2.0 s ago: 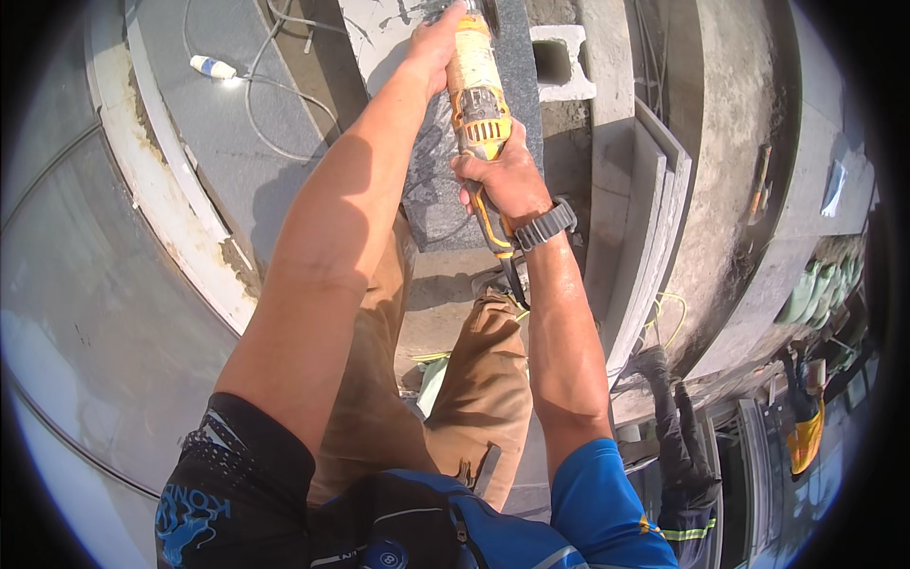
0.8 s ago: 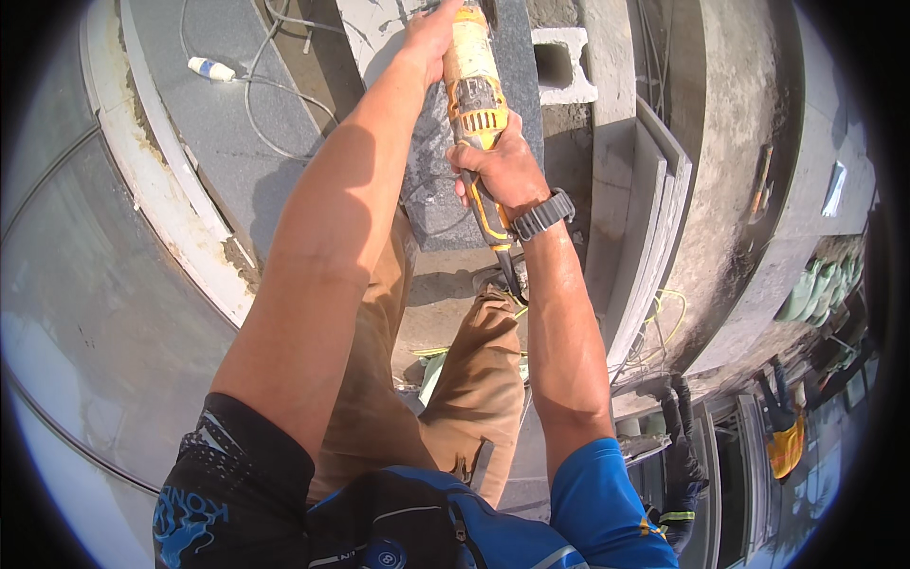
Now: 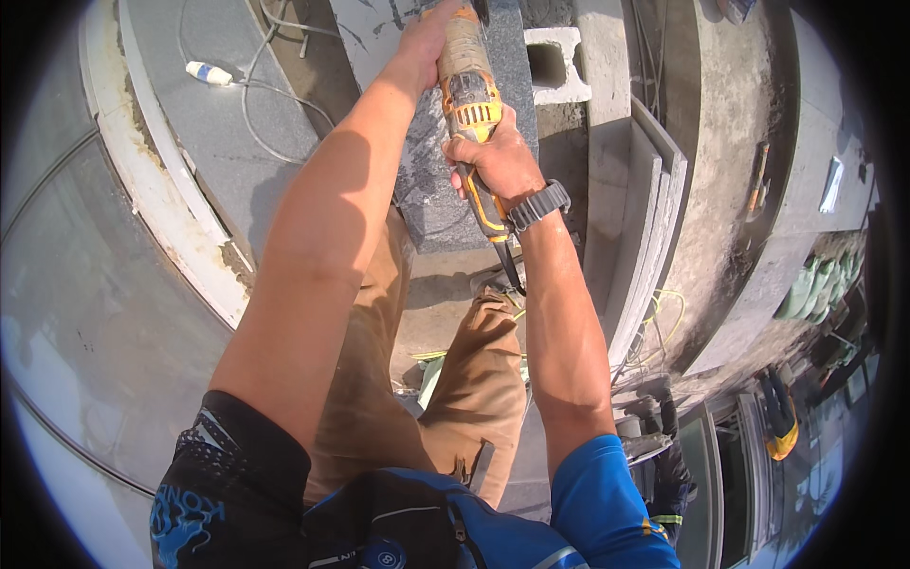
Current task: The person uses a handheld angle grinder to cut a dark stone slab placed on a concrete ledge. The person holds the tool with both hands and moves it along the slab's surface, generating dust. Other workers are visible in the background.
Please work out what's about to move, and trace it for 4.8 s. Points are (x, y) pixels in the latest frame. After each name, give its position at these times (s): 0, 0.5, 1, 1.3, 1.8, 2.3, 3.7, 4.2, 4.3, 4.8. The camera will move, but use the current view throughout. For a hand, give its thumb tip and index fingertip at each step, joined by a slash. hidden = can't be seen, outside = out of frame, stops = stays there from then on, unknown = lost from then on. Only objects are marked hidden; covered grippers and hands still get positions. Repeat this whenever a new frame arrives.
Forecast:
yellow angle grinder: (472, 98) (475, 125) (478, 138) (479, 148) (476, 129) (469, 82) (473, 94) (478, 123) (481, 132) (479, 140)
left hand: (460, 5)/(470, 18) (465, 24)/(447, 40) (468, 36)/(448, 49) (471, 44)/(452, 55) (466, 27)/(448, 42) outside/(468, 9) outside/(470, 19) (462, 21)/(475, 40) (463, 28)/(472, 45) (463, 35)/(474, 53)
right hand: (444, 147)/(478, 114) (448, 176)/(482, 138) (452, 190)/(484, 151) (453, 199)/(485, 160) (449, 180)/(480, 145) (442, 126)/(471, 99) (446, 144)/(475, 113) (452, 178)/(484, 143) (453, 184)/(485, 150) (453, 193)/(485, 159)

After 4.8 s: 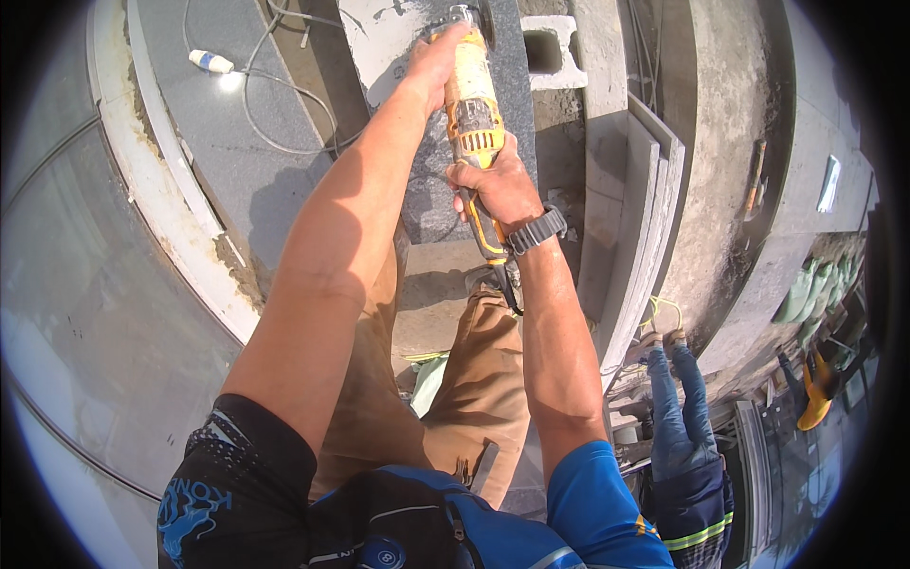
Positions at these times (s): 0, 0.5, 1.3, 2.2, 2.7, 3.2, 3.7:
yellow angle grinder: (476, 124) (478, 136) (482, 145) (474, 94) (471, 80) (480, 134) (482, 155)
left hand: (462, 23)/(473, 43) (466, 33)/(475, 51) (475, 46)/(454, 57) (473, 2)/(474, 21) outside/(482, 11) (470, 34)/(477, 53) (471, 53)/(481, 72)
right hand: (450, 172)/(482, 141) (452, 183)/(483, 151) (455, 194)/(485, 161) (447, 138)/(474, 112) (445, 122)/(473, 97) (454, 182)/(485, 150) (458, 204)/(486, 170)

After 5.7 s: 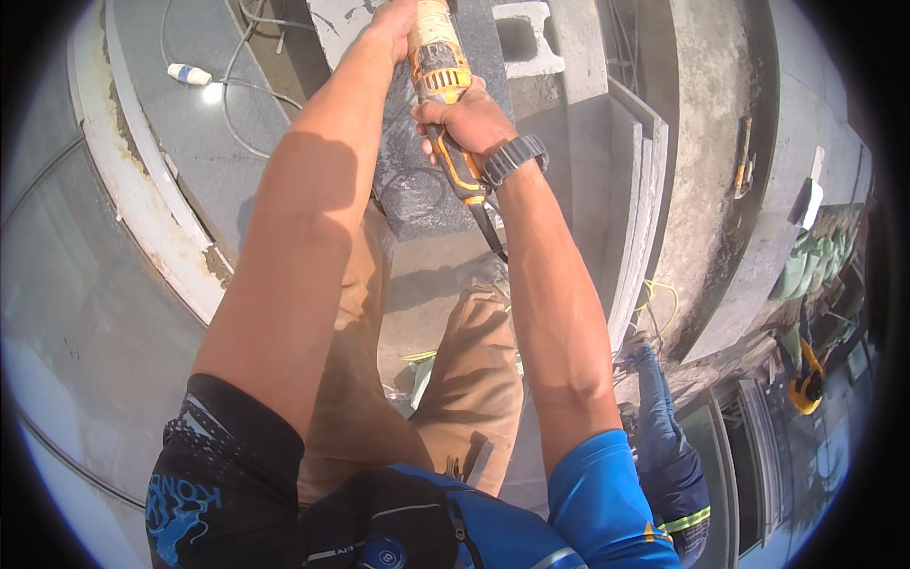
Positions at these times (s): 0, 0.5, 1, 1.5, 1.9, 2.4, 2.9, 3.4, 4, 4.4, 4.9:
yellow angle grinder: (441, 70) (450, 108) (445, 79) (452, 117) (449, 100) (454, 121) (450, 100) (451, 116) (448, 99) (454, 127) (452, 107)
right hand: (416, 114)/(445, 88) (425, 156)/(458, 127) (418, 124)/(448, 97) (426, 165)/(457, 133) (423, 145)/(453, 116) (428, 167)/(459, 136) (424, 147)/(452, 121) (425, 163)/(455, 134) (422, 147)/(450, 120) (430, 174)/(460, 144) (426, 156)/(455, 128)

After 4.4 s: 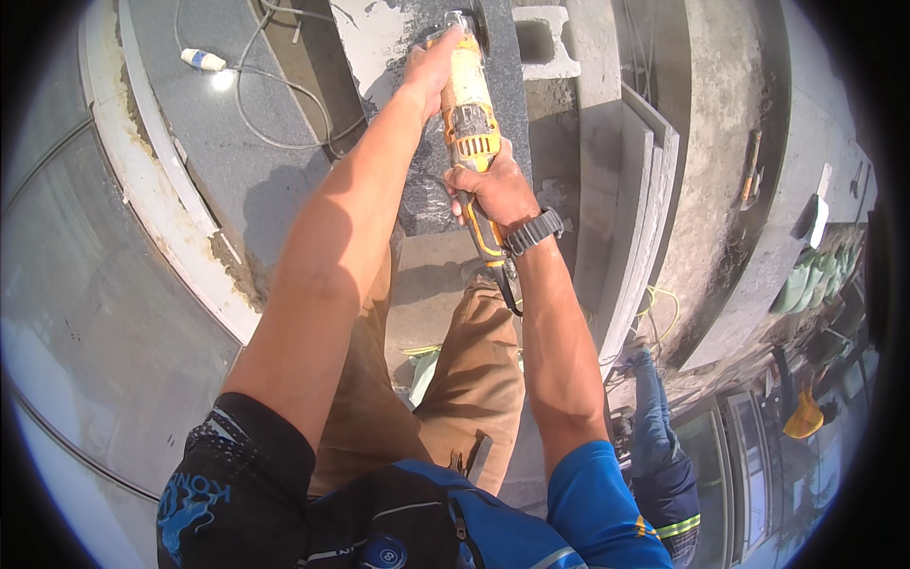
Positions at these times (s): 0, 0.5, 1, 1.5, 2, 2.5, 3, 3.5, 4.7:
yellow angle grinder: (472, 129) (471, 109) (473, 133) (470, 119) (473, 130) (470, 126) (474, 131) (474, 153) (474, 142)
left hand: (461, 31)/(441, 49) (460, 18)/(449, 38) (464, 35)/(453, 55) (460, 24)/(448, 43) (457, 30)/(468, 50) (454, 28)/(464, 47) (457, 35)/(468, 52) (466, 52)/(450, 69) (462, 44)/(472, 64)
right hand: (447, 176)/(477, 147) (444, 158)/(473, 131) (448, 182)/(477, 151) (444, 168)/(473, 139) (448, 177)/(476, 148) (445, 172)/(472, 142) (448, 178)/(477, 149) (449, 199)/(478, 169) (449, 187)/(474, 157)

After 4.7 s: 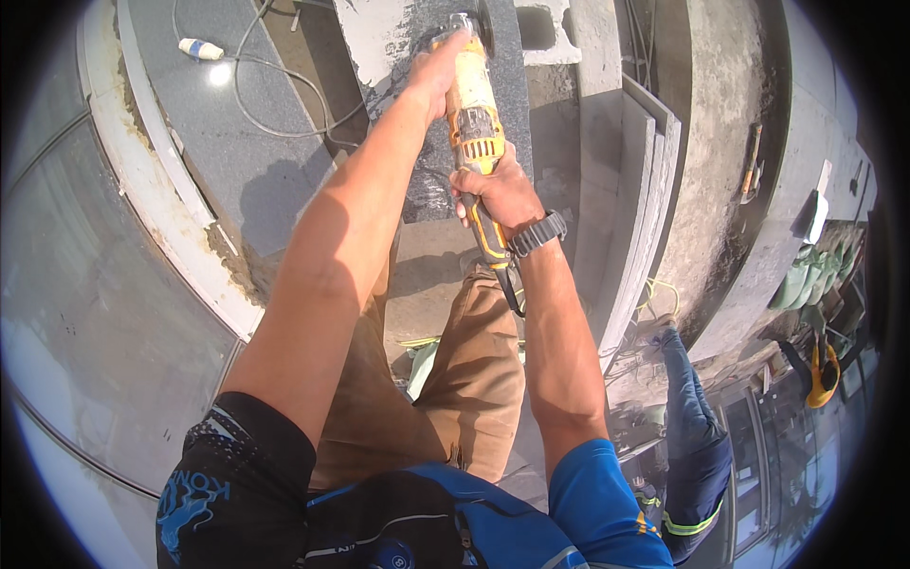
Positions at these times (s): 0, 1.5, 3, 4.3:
yellow angle grinder: (476, 132) (476, 117) (478, 156) (478, 151)
left hand: (465, 33)/(475, 54) (466, 23)/(472, 44) (469, 53)/(472, 74) (455, 50)/(449, 69)
right hand: (451, 178)/(476, 148) (448, 168)/(475, 139) (455, 204)/(481, 170) (455, 198)/(480, 165)

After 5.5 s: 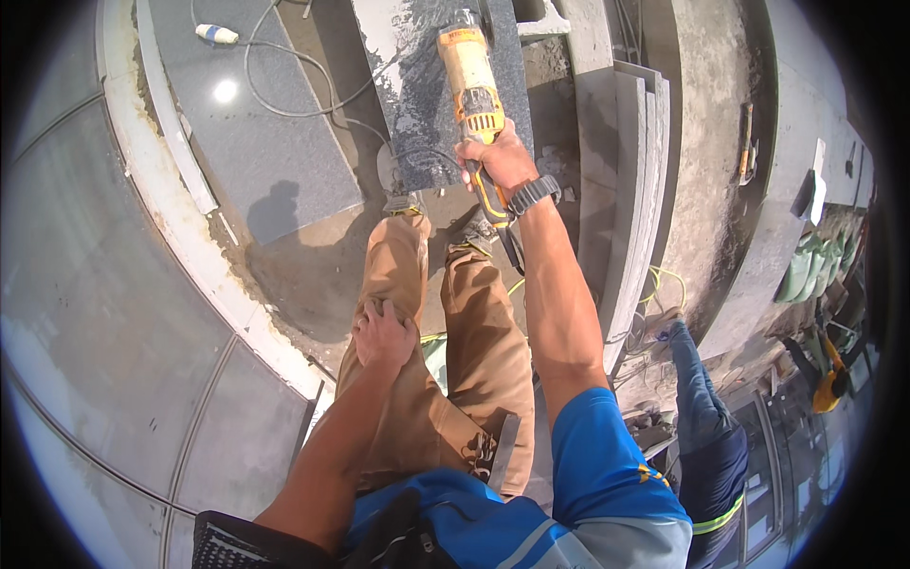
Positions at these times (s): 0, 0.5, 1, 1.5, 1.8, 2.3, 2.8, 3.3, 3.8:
yellow angle grinder: (479, 108) (477, 93) (474, 70) (480, 98) (482, 106) (483, 114) (476, 72) (481, 92) (479, 85)
right hand: (457, 150)/(480, 125) (456, 131)/(472, 113) (452, 106)/(460, 95) (457, 137)/(478, 115) (458, 146)/(483, 123) (460, 154)/(484, 129) (453, 110)/(469, 94) (458, 131)/(473, 114) (456, 123)/(471, 106)

